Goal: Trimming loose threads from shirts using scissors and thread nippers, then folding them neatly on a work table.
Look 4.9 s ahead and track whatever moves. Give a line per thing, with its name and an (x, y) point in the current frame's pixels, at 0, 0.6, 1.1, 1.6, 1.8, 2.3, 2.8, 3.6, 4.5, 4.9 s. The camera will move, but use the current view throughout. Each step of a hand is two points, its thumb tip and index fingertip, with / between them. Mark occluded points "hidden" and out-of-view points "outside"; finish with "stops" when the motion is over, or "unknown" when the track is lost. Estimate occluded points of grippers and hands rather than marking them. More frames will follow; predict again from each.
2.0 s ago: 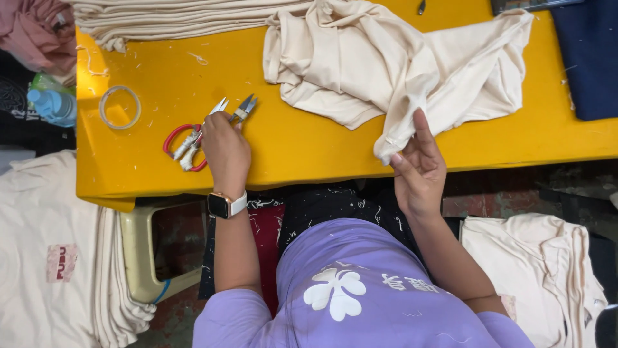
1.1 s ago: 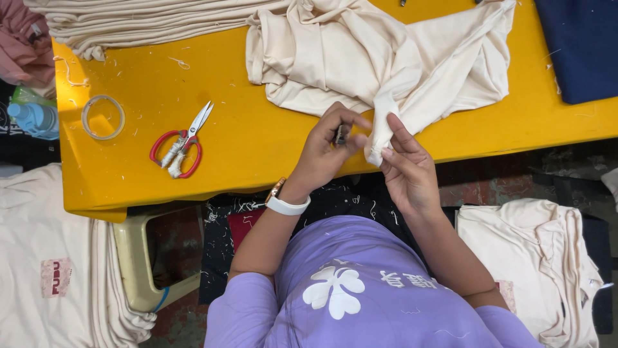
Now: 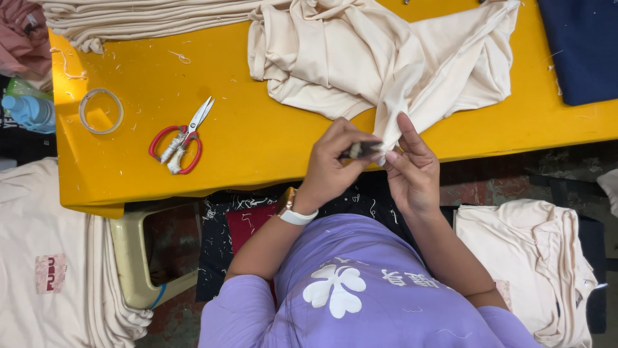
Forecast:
cream T-shirt: (385, 66) (386, 66) (386, 66) (386, 67) (386, 66) (386, 65) (388, 63) (386, 70) (368, 76) (367, 77)
black thread nippers: (359, 150) (363, 155) (360, 141) (356, 144) (364, 152) (362, 152) (235, 111) (227, 130) stops
red-handled scissors: (186, 135) (186, 135) (186, 135) (186, 135) (186, 135) (186, 135) (186, 135) (249, 141) (299, 193) (295, 183)
left hand: (377, 153)/(377, 136) (364, 142)/(371, 142) (375, 146)/(370, 141) (375, 152)/(362, 127) (377, 160)/(370, 141) (374, 159)/(368, 143) (244, 120)/(234, 109) (257, 148)/(245, 138) (323, 198)/(312, 191) (305, 201)/(310, 176)
right hand: (388, 156)/(402, 118) (389, 157)/(408, 123) (385, 159)/(414, 126) (392, 159)/(416, 121) (392, 159)/(417, 121) (387, 160)/(411, 122) (376, 160)/(423, 110) (359, 166)/(355, 142) (332, 123)/(334, 89) (348, 140)/(361, 99)

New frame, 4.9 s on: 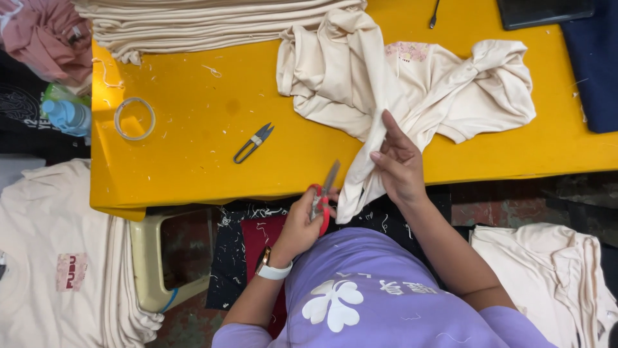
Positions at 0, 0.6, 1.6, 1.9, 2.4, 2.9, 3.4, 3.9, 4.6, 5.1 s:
red-handled scissors: (323, 197) (360, 189) (363, 187) (366, 186) (368, 186) (369, 187) (370, 184) (367, 180) (368, 177) (349, 172)
left hand: (326, 214)/(333, 190) (350, 215)/(350, 192) (353, 212)/(354, 188) (355, 212)/(357, 186) (357, 213)/(359, 187) (359, 212)/(362, 189) (362, 211)/(365, 184) (364, 203)/(366, 180) (363, 202)/(364, 178) (369, 185)/(354, 172)
right hand: (372, 156)/(387, 117) (388, 170)/(415, 130) (396, 165)/(417, 134) (393, 168)/(416, 134) (395, 166)/(416, 136) (398, 164)/(417, 137) (391, 169)/(414, 133) (388, 169)/(414, 131) (388, 170)/(411, 137) (372, 127)/(360, 102)

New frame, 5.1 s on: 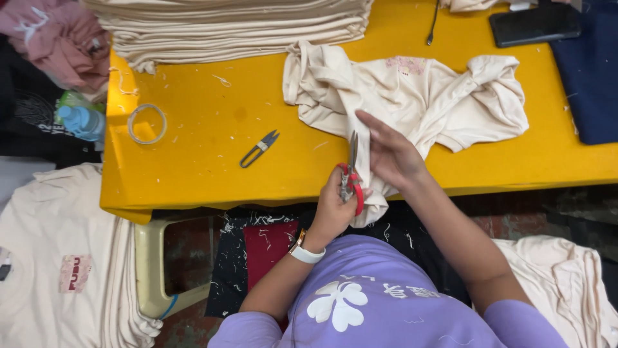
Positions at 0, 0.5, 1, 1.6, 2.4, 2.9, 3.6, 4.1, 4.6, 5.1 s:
cream T-shirt: (396, 108) (428, 81) (406, 110) (412, 109) stops
red-handled scissors: (351, 175) (323, 130) (323, 197) (342, 194) (368, 209) (377, 209) (381, 207) (383, 205) (390, 203) (395, 203)
left hand: (370, 192)/(356, 179) (349, 158)/(340, 143) (337, 215)/(332, 210) (351, 209)/(342, 193) (369, 230)/(365, 209) (368, 231)/(371, 210) (369, 228)/(373, 206) (372, 227)/(376, 208) (378, 226)/(383, 208) (384, 226)/(388, 206)
right hand: (373, 137)/(362, 114) (588, 41)/outside (469, 91)/(473, 64) (391, 175)/(403, 145) (402, 193)/(422, 164) (404, 194)/(430, 166) (410, 193)/(432, 163) (414, 191)/(435, 164) (416, 192)/(439, 165) (418, 193)/(442, 165)

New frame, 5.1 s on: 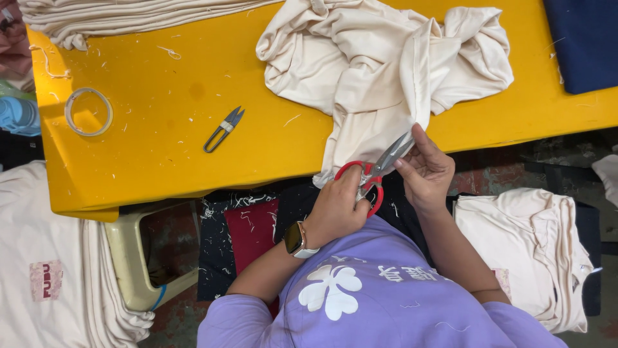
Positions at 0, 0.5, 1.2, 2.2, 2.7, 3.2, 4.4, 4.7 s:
red-handled scissors: (372, 175) (372, 174) (374, 174) (372, 170) (374, 167) (376, 163) (377, 165) (375, 169)
right hand: (395, 162)/(419, 129) (398, 159)/(423, 127) (399, 160)/(425, 129) (406, 146)/(422, 122) (398, 148)/(423, 115) (399, 146)/(425, 112) (400, 149)/(425, 114) (407, 146)/(426, 119)

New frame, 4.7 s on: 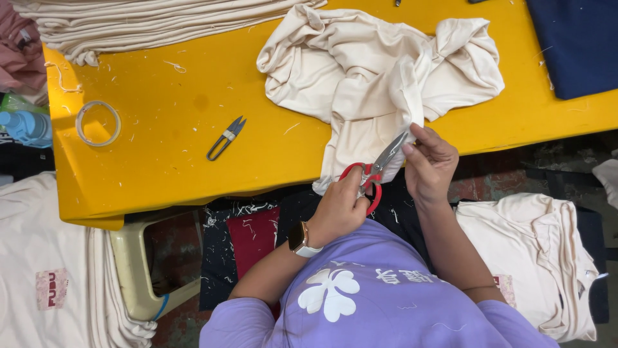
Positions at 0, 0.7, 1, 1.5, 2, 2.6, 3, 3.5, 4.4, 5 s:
red-handled scissors: (372, 173) (373, 174) (378, 171) (373, 174) (374, 172) (377, 169) (377, 166) (377, 164) (366, 161) (369, 160)
left hand: (359, 200)/(365, 183) (361, 201)/(366, 182) (367, 197)/(371, 176) (363, 199)/(367, 181) (362, 198)/(370, 180) (365, 194)/(371, 174) (367, 192)/(370, 170) (367, 192)/(370, 170) (362, 188)/(366, 161) (365, 186)/(367, 157)
right hand: (403, 150)/(420, 124) (407, 153)/(423, 128) (404, 157)/(430, 121) (407, 153)/(431, 122) (409, 152)/(432, 123) (398, 158)/(428, 119) stops

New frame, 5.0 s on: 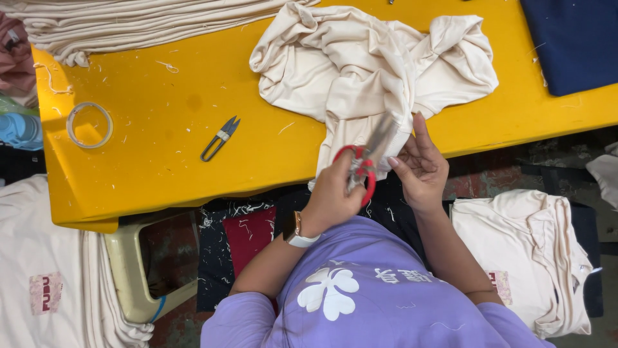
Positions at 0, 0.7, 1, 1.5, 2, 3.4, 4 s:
cream T-shirt: (372, 77) (374, 81) (380, 76) (342, 111) (353, 63) (358, 63) (360, 74)
red-handled scissors: (364, 160) (352, 126) (361, 103) (153, 116) (202, 116) (250, 181) (271, 192)
left hand: (360, 186)/(362, 157) (375, 139)/(369, 122) (350, 109)/(353, 96) (179, 120)/(175, 112) (226, 116)/(221, 98) (273, 185)/(271, 171) (293, 197)/(289, 189)
right hand: (390, 159)/(420, 117) (385, 164)/(411, 118) (384, 157)/(410, 122) (367, 197)/(354, 184) (449, 52)/(442, 62) (337, 124)/(340, 109) (348, 133)/(355, 103)

